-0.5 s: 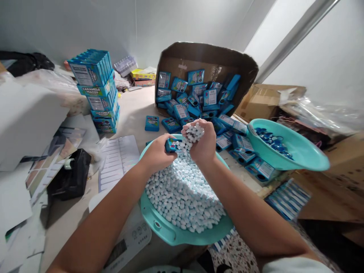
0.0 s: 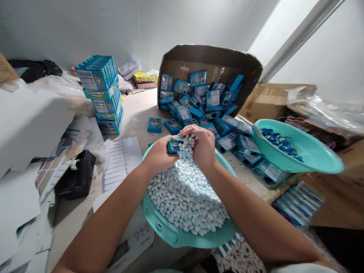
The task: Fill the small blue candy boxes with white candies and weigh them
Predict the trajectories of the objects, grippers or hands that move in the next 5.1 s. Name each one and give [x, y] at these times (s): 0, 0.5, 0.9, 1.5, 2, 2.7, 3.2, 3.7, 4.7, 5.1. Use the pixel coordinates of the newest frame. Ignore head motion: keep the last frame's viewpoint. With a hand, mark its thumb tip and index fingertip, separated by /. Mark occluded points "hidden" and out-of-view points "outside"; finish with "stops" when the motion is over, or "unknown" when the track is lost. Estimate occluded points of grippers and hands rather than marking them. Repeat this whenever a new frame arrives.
right hand: [191, 128]/[184, 136] [180, 145]/[177, 147] [181, 146]/[177, 150] [182, 145]/[181, 143] [180, 178]/[171, 157] [181, 138]/[180, 138] [180, 144]/[172, 138] unknown

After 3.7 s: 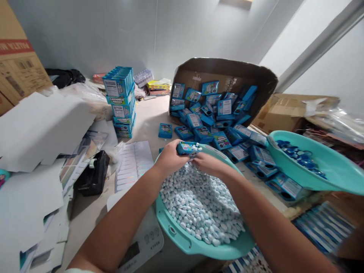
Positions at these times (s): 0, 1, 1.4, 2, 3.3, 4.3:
left hand: [186, 158]/[186, 148] [187, 160]/[190, 150] [187, 160]/[192, 150] [188, 160]/[191, 150] [187, 160]/[190, 149] [194, 155]/[190, 142]

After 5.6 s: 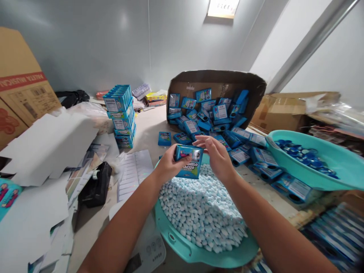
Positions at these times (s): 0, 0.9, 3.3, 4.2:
small blue candy box: [189, 162] [118, 215] [115, 221] [115, 221]
small blue candy box: hidden hidden [142, 158] [196, 165]
left hand: [193, 157]/[187, 153] [124, 226]/[115, 206] [140, 168]/[140, 155] [194, 170]/[186, 153]
right hand: [207, 137]/[194, 139] [186, 150]/[188, 150] unknown

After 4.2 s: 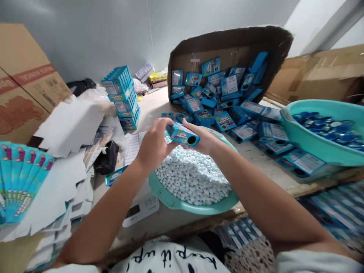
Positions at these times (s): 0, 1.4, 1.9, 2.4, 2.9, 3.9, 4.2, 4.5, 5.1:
small blue candy box: [183, 135] [179, 147] [178, 148] [179, 149] [180, 149] [177, 145] [171, 142] [173, 140] [177, 146]
left hand: [181, 140]/[173, 125] [171, 154]/[175, 144] [171, 156]/[174, 144] [170, 156]/[175, 145] [170, 156]/[175, 147] [172, 156]/[172, 146] [168, 150]/[166, 142] [169, 151]/[168, 142] [171, 156]/[172, 144]

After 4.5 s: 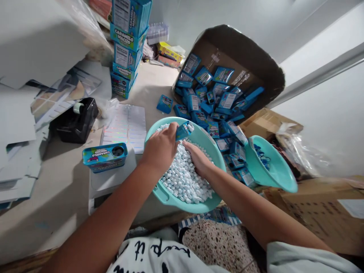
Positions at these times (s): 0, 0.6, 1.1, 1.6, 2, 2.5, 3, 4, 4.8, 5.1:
small blue candy box: [184, 130] [186, 139] [188, 142] [188, 141] [188, 141] [186, 134] [182, 134] stops
left hand: [175, 141]/[177, 130] [175, 146]/[181, 134] [173, 146]/[182, 137] [171, 146]/[181, 137] [172, 147]/[182, 136] [175, 143]/[181, 131] [176, 141]/[180, 130] [176, 141]/[179, 129] stops
right hand: [181, 141]/[174, 145] [202, 128]/[196, 130] [221, 121]/[220, 126] [224, 115]/[219, 124] [230, 112]/[219, 122] [208, 115]/[200, 119] [193, 127]/[191, 125] [197, 124]/[193, 126] unknown

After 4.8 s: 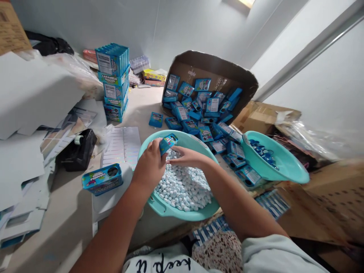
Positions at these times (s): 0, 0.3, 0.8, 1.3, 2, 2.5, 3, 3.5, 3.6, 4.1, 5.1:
small blue candy box: [168, 143] [170, 143] [179, 154] [177, 152] [177, 154] [176, 152] [175, 149] [178, 150] [177, 147] stops
left hand: [165, 152]/[164, 141] [165, 153]/[165, 141] [168, 160]/[175, 149] [168, 160]/[174, 147] [167, 161]/[175, 149] [170, 159]/[173, 146] [169, 158]/[171, 145] [172, 158]/[174, 144] [172, 156]/[172, 143] [168, 154]/[169, 142] [166, 156]/[170, 143]

